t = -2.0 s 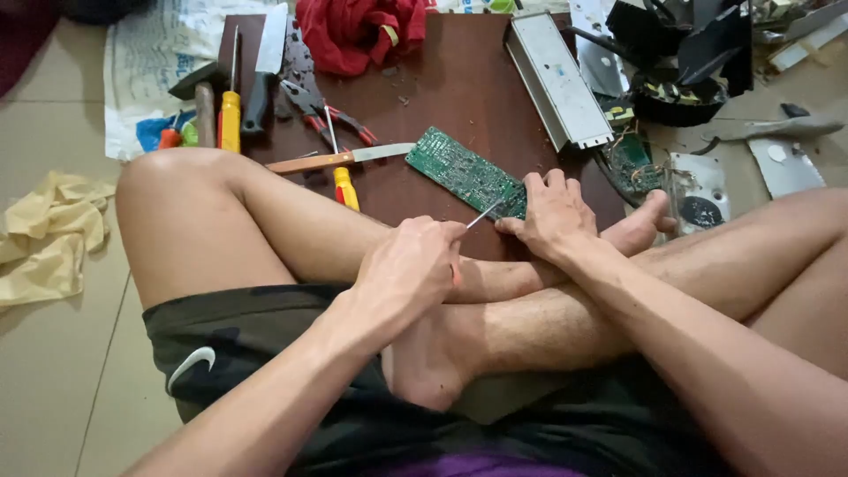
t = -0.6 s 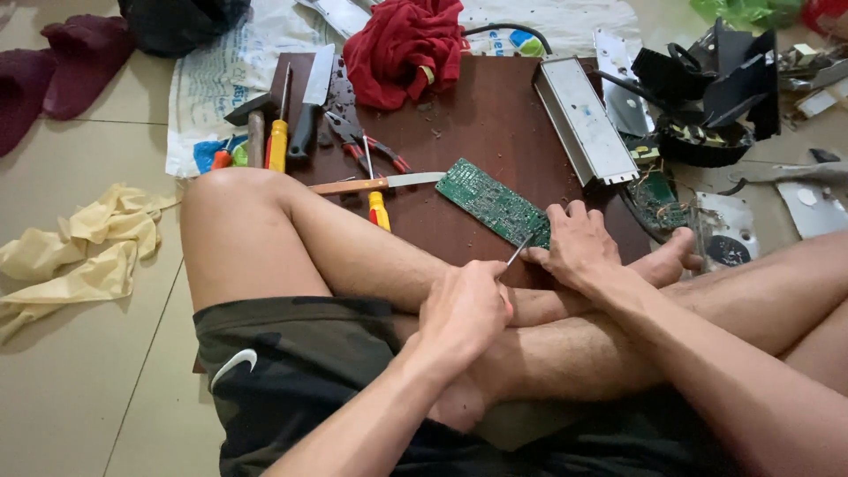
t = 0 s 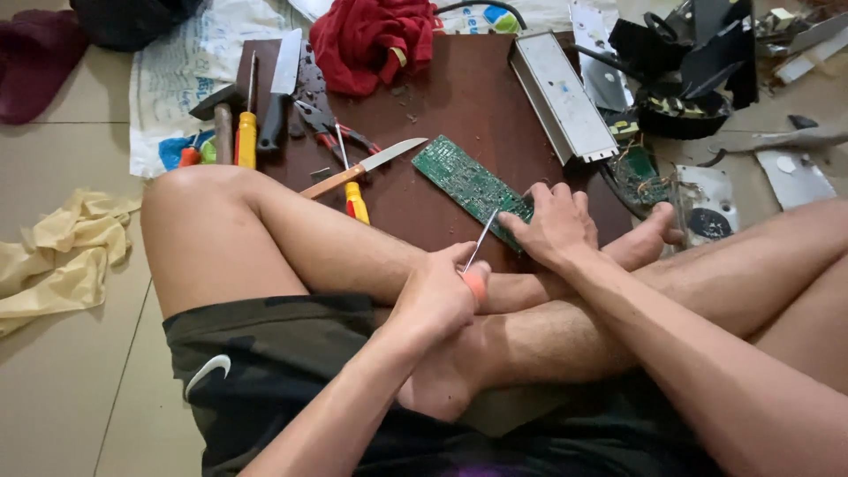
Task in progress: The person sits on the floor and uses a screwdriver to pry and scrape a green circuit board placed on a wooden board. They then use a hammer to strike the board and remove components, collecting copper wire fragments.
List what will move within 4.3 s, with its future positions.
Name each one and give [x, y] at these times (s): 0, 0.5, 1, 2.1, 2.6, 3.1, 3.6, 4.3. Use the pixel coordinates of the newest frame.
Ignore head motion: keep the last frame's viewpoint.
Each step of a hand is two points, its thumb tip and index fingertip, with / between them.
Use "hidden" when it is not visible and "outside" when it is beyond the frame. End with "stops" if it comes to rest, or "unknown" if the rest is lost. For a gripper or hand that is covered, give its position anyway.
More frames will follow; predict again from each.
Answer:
orange and black handled screwdriver: [470, 277] [463, 286] [465, 270] [476, 271] [465, 278] [474, 265] [481, 265] [486, 266]
left hand: [480, 271]/[482, 253] [462, 286]/[468, 302] [468, 287]/[464, 284] [479, 287]/[470, 290] [469, 264]/[468, 254] [470, 288]/[475, 261] [480, 291]/[485, 269] [480, 282]/[485, 276]
right hand: [504, 220]/[531, 203] [497, 238]/[529, 208] [502, 235]/[527, 208] [505, 235]/[531, 210] [502, 232]/[528, 207] [499, 230]/[532, 205] [505, 229]/[533, 203] [504, 238]/[534, 219]

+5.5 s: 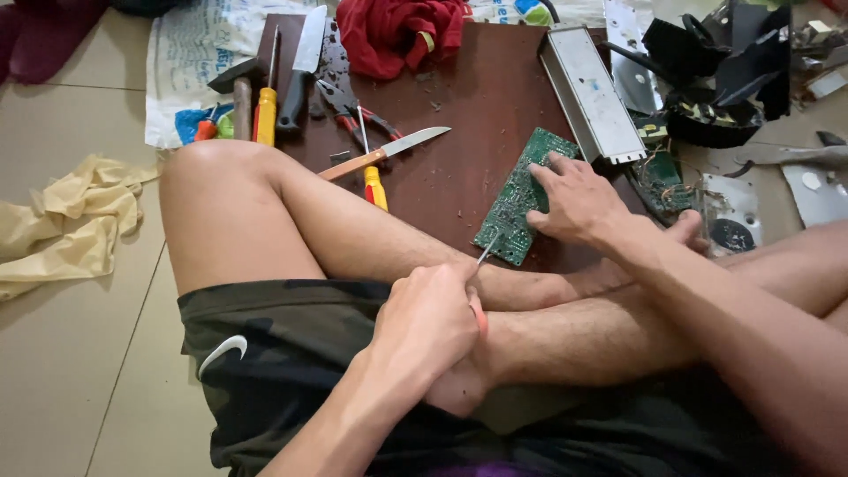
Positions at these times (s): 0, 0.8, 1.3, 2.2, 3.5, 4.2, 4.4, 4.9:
orange and black handled screwdriver: [470, 291] [483, 291] [483, 279] [481, 288] [478, 268] [467, 276] [465, 276] [487, 274]
left hand: [467, 289]/[477, 307] [477, 301]/[485, 310] [475, 306]/[479, 299] [472, 311]/[482, 306] [485, 290]/[493, 275] [463, 272]/[483, 280] [461, 271]/[483, 259] [489, 262]/[504, 298]

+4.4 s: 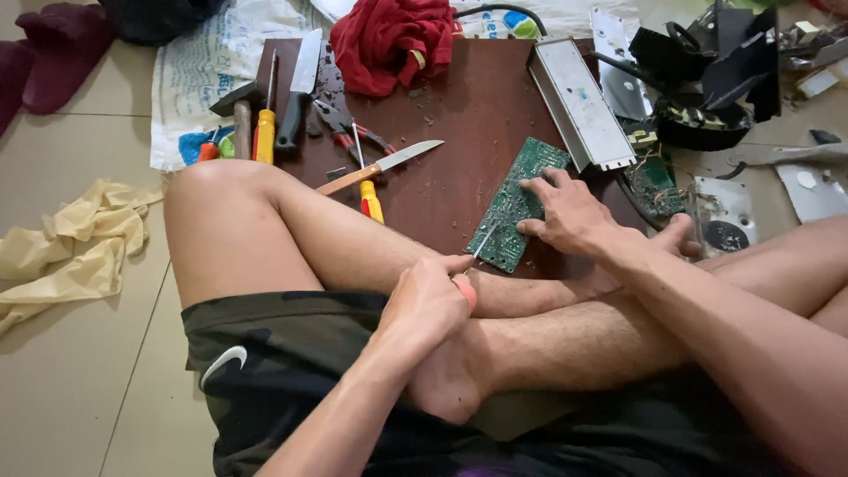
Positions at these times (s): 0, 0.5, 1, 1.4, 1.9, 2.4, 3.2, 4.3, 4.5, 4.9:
orange and black handled screwdriver: [462, 280] [482, 277] [480, 272] [467, 273] [469, 264] [465, 270] [466, 271] [462, 285] [464, 287] [477, 278]
left hand: [457, 275]/[479, 263] [484, 265]/[500, 300] [482, 285]/[476, 290] [474, 309]/[471, 279] [472, 294]/[469, 260] [466, 313]/[461, 274] [465, 300]/[461, 271] [460, 305]/[466, 308] [466, 296]/[475, 303] [481, 300]/[472, 293]
right hand: [522, 224]/[524, 183] [526, 223]/[530, 182] [528, 227]/[528, 182] [525, 225]/[527, 183] [525, 223]/[527, 183] [527, 223]/[527, 182] [521, 225]/[525, 183] [503, 245]/[528, 179] stops

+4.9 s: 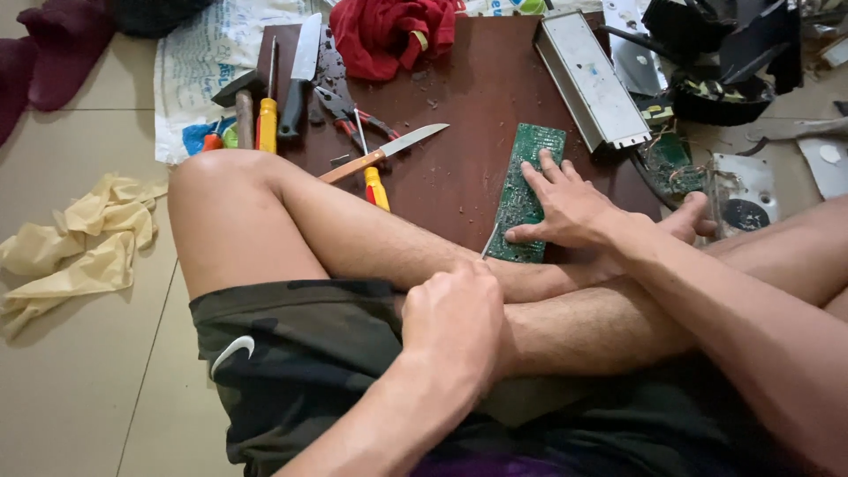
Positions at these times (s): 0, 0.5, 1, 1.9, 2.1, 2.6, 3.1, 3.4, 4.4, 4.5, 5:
orange and black handled screwdriver: [477, 268] [472, 265] [472, 264] [477, 267] [479, 272] [483, 290] [487, 288] [459, 281] [501, 283] [486, 283] [461, 291]
left hand: [482, 290]/[472, 283] [457, 345]/[461, 289] [468, 294]/[468, 270] [485, 304]/[473, 302] [482, 307]/[467, 297] [474, 287]/[488, 311] [479, 290]/[490, 313] [458, 282]/[490, 284] [498, 302]/[494, 311] [487, 289]/[487, 309] [465, 288]/[479, 265]
right hand: [508, 237]/[528, 166] [514, 240]/[527, 162] [510, 237]/[528, 165] [510, 235]/[527, 167] [511, 236]/[529, 165] [533, 203]/[531, 156] [535, 210]/[532, 157] [535, 211]/[533, 159] [539, 213]/[538, 158] [537, 215]/[538, 160] [529, 205]/[535, 151]

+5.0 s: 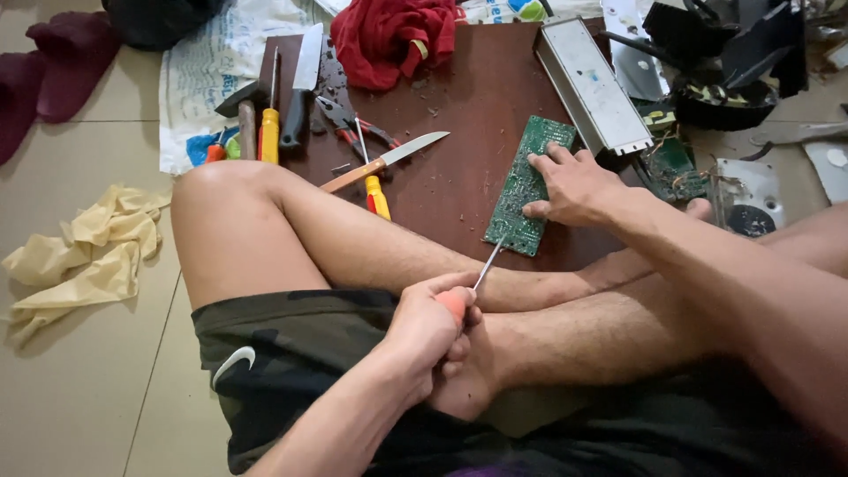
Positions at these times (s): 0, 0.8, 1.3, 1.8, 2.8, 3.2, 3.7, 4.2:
green rectangular circuit board: [530, 186] [520, 212] [540, 220] [568, 210] stops
orange and black handled screwdriver: [460, 299] [423, 293] [427, 291] [474, 270] [473, 271] [474, 260] [482, 224] [469, 248]
left hand: [464, 296]/[478, 273] [434, 285]/[444, 273] [427, 282]/[446, 271] [469, 266]/[479, 277] [475, 301]/[476, 285] [473, 285]/[473, 259] [484, 240]/[496, 263] [466, 279]/[467, 278]
right hand: [528, 211]/[533, 157] [533, 248]/[499, 192] [537, 246]/[554, 196] [512, 226]/[526, 182] [514, 223]/[526, 185] [515, 225]/[532, 192] [520, 221]/[536, 188] [519, 222]/[532, 184]

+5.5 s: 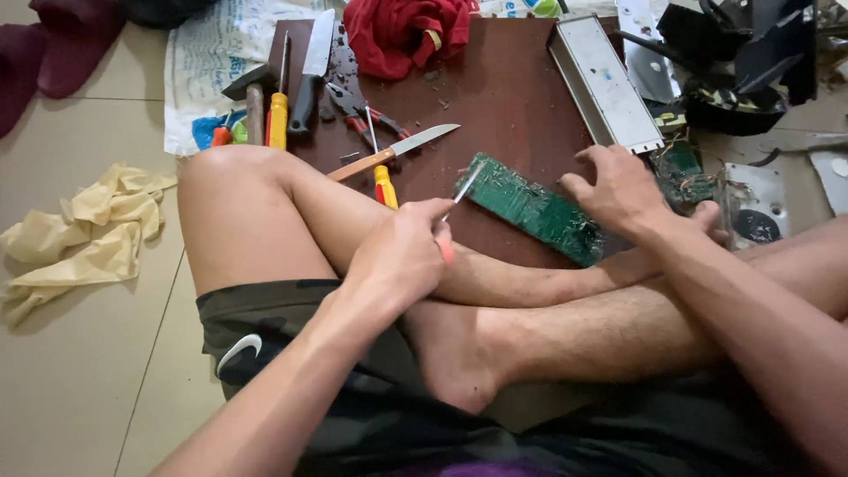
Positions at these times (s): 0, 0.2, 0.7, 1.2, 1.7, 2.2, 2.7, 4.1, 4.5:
green rectangular circuit board: [533, 208] [524, 208] [522, 204] [523, 198] [546, 170] [830, 93] [828, 139] stops
orange and black handled screwdriver: [441, 228] [471, 239] [476, 227] [449, 207] [444, 214] [476, 206] [480, 190] [469, 210] [470, 213]
tangle of copper wire: [698, 187] [698, 187] [698, 187] [698, 187] [698, 187] [698, 187] [689, 167] [539, 206] [543, 246]
left hand: [435, 241]/[452, 213] [465, 242]/[475, 255] [466, 249]/[470, 245] [445, 209]/[467, 208] [453, 207]/[458, 198] [475, 209]/[477, 225] [488, 198]/[475, 203] [510, 208]/[507, 196] [524, 213]/[514, 202]
right hand: [567, 178]/[579, 160] [530, 232]/[551, 187] [531, 231]/[548, 192] [529, 233]/[557, 203] [554, 180]/[563, 186] [844, 101]/[841, 103] [666, 145]/[694, 137] [527, 214]/[522, 235] [528, 214]/[522, 207]

